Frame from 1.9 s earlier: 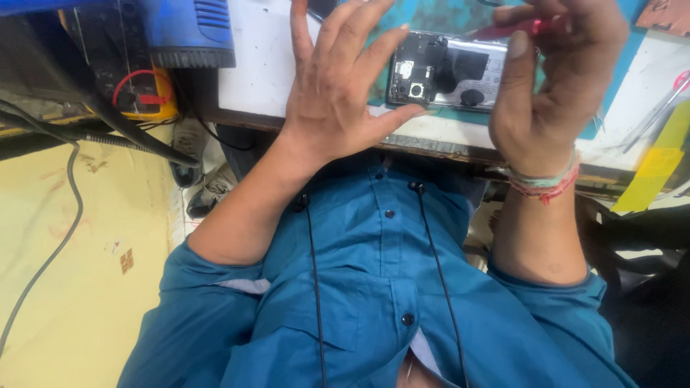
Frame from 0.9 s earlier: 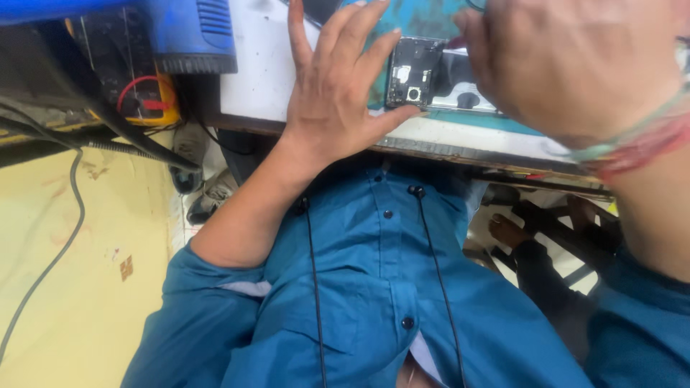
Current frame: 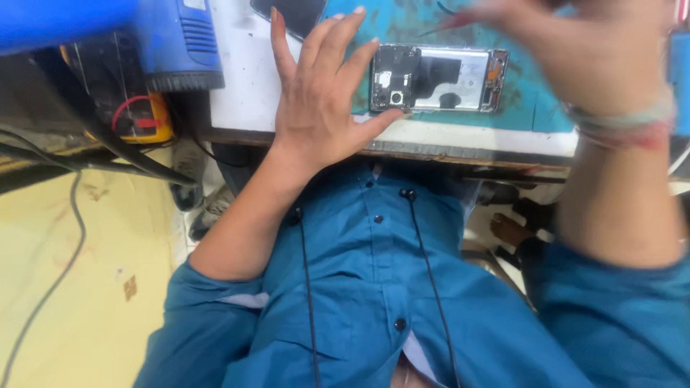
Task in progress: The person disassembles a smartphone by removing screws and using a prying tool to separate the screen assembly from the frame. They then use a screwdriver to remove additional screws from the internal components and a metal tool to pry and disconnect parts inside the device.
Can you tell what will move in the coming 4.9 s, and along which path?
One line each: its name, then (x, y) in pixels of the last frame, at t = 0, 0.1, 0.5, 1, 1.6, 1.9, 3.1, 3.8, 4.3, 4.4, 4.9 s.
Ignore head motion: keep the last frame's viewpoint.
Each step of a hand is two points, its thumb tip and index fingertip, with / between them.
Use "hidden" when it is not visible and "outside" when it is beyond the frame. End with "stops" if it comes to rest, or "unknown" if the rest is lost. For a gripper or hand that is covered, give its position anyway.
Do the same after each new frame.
opened smartphone frame: (438, 79) (442, 73) (447, 76) (453, 75) (454, 77) (458, 84) (388, 65) (347, 72) (400, 71) (404, 71) (408, 103)
red precision screwdriver: (582, 22) (597, 19) (557, 64) (570, 54) (574, 58) (563, 85) (485, 143) outside outside stops
left hand: (397, 113)/(372, 41) (396, 112)/(374, 44) (397, 112)/(373, 44) (398, 113)/(377, 42) (402, 120)/(389, 33) (403, 122)/(373, 91) (375, 94)/(381, 69) (357, 102)/(354, 68) (394, 90)/(409, 73) (400, 95)/(416, 80) (405, 102)/(420, 96)

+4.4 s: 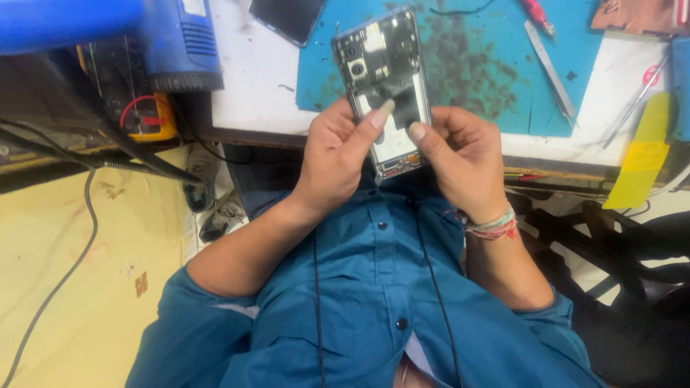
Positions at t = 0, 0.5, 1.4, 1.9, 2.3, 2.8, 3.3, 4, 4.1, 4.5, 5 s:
opened smartphone frame: (384, 95) (391, 123) (413, 124) (421, 118) (428, 89) (423, 89) (423, 89) (463, 78) (472, 71) (392, 112) (385, 104)
left hand: (382, 116)/(396, 102) (387, 122)/(402, 117) (398, 151)/(405, 147) (399, 146)/(401, 122) (306, 221)/(329, 89) (300, 199)/(432, 109) (277, 209)/(414, 156) (361, 121)/(374, 86) (368, 117)/(372, 75) (402, 103)/(435, 82) (389, 101)/(418, 86)
right hand: (417, 132)/(411, 119) (405, 146)/(402, 145) (424, 150)/(421, 137) (431, 143)/(428, 132) (438, 103)/(439, 99) (427, 157)/(456, 63) (469, 87)/(519, 27) (464, 116)/(478, 94) (478, 110)/(484, 102) (475, 134)/(441, 136) (437, 137)/(436, 124)

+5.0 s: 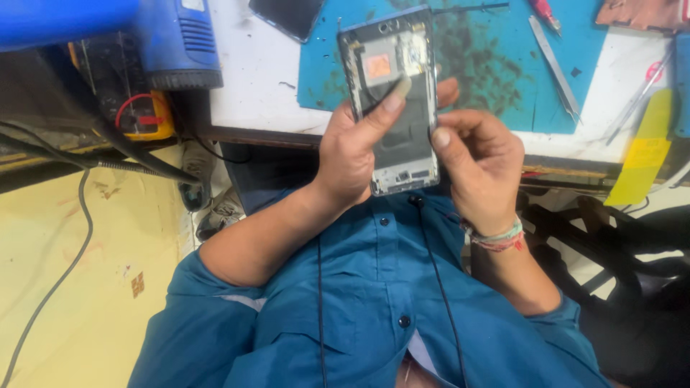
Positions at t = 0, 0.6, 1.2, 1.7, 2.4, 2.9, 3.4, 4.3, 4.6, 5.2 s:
opened smartphone frame: (391, 102) (377, 89) (359, 89) (368, 95) (389, 94) (399, 102) (416, 111) (437, 71) (428, 54) (425, 49)
blue rotary tool with metal tip: (684, 86) (684, 86) (684, 86) (684, 86) (684, 86) (684, 86) (684, 86) outside (680, 183) (444, 194)
left hand: (394, 98)/(425, 83) (329, 77)/(411, 49) (268, 74)/(399, 49) (280, 81)/(403, 59) (334, 103)/(404, 68) (347, 86)/(422, 78) (402, 114)/(443, 68) (347, 47)/(430, 48) (342, 42)/(414, 28) (342, 49)/(400, 31)
right hand: (442, 136)/(441, 122) (390, 177)/(412, 146) (462, 149)/(432, 161) (400, 172)/(422, 165) (350, 222)/(370, 109) (356, 244)/(372, 135) (442, 149)/(433, 133) (671, 96)/outside (652, 178)/(662, 169) (423, 202)/(454, 178)

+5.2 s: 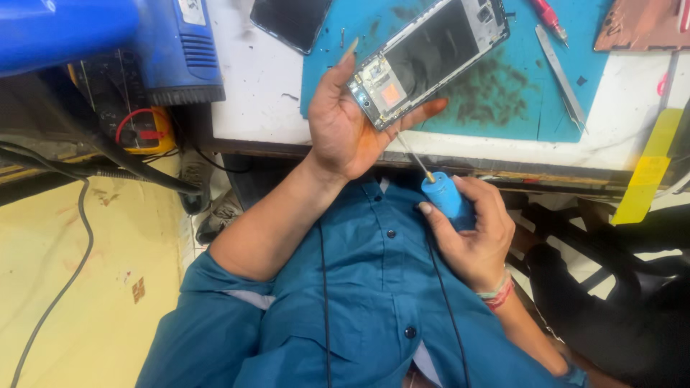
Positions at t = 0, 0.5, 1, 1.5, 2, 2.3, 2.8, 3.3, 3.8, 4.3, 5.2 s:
opened smartphone frame: (429, 56) (426, 60) (424, 60) (423, 60) (422, 62) (421, 58) (422, 58) (422, 59) (426, 65) (423, 71) (427, 71)
blue rotary tool with metal tip: (447, 199) (431, 199) (424, 198) (431, 196) (430, 197) (446, 187) (445, 187) (444, 186) (482, 169) (473, 179) (519, 159)
left hand: (347, 56)/(404, 38) (348, 59)/(409, 49) (349, 59)/(408, 49) (347, 61)/(402, 49) (348, 60)/(407, 49) (344, 58)/(402, 41) (342, 57)/(401, 43) (343, 58)/(402, 46) (345, 62)/(402, 50) stops
right hand: (427, 207)/(458, 184) (414, 201)/(442, 183) (410, 205)/(438, 184) (416, 201)/(446, 182) (417, 203)/(444, 181) (431, 192)/(461, 175) (430, 190)/(461, 174) (428, 189)/(459, 174) (461, 170)/(497, 163) (455, 181)/(489, 166) (496, 161)/(529, 154)

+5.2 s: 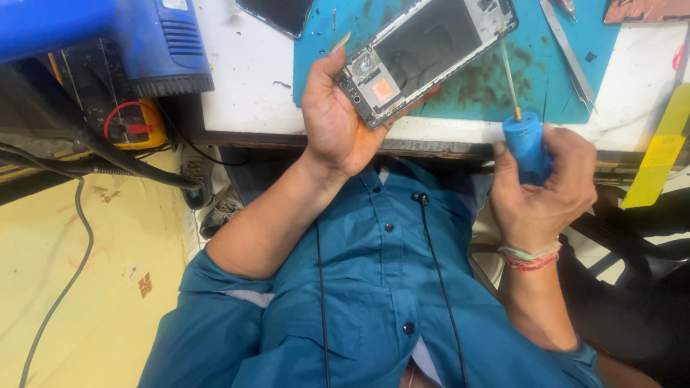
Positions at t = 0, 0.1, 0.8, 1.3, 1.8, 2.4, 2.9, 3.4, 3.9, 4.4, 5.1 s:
opened smartphone frame: (426, 52) (425, 51) (428, 55) (437, 65) (440, 68) (450, 83) (453, 91) (454, 94) (445, 106) (445, 108) (441, 58)
blue rotary tool with metal tip: (526, 147) (514, 150) (520, 145) (582, 105) (575, 103) (648, 55) (642, 55) (639, 60) (559, 82) (503, 90) (463, 147)
left hand: (337, 50)/(404, 31) (336, 49)/(403, 28) (343, 55)/(404, 41) (352, 67)/(413, 48) (360, 70)/(421, 51) (371, 68)/(436, 60) (375, 69)/(442, 66) (375, 67)/(444, 65) (345, 51)/(443, 65) (343, 49)/(446, 63) (354, 42)/(428, 38)
right hand: (501, 148)/(537, 139) (492, 152)/(529, 143) (495, 145)/(532, 138) (569, 128)/(599, 106) (578, 128)/(601, 107) (641, 72)/(666, 51) (639, 85)/(654, 64) (628, 79)/(646, 57) (585, 91)/(581, 74) (534, 91)/(522, 79) (452, 152)/(477, 134)

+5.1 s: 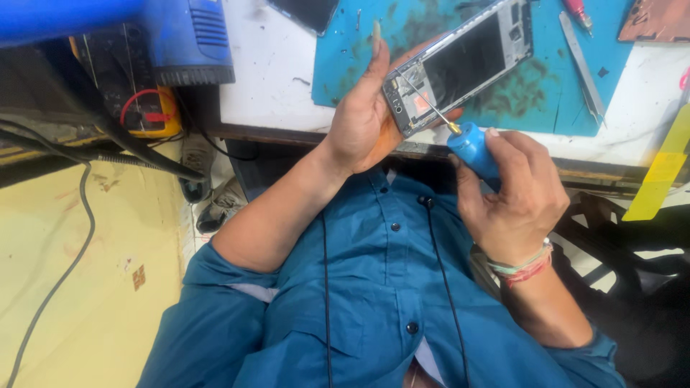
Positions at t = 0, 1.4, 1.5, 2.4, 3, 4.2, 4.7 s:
blue rotary tool with metal tip: (475, 152) (452, 165) (451, 165) (448, 166) (446, 168) (455, 164) (474, 156)
left hand: (376, 45)/(446, 45) (371, 50)/(435, 37) stops
right hand: (464, 157)/(491, 139) (433, 166)/(465, 146) (434, 167)/(466, 147) (430, 168)/(462, 147) (426, 170)/(459, 149) (437, 166)/(469, 147) (455, 158)/(489, 143)

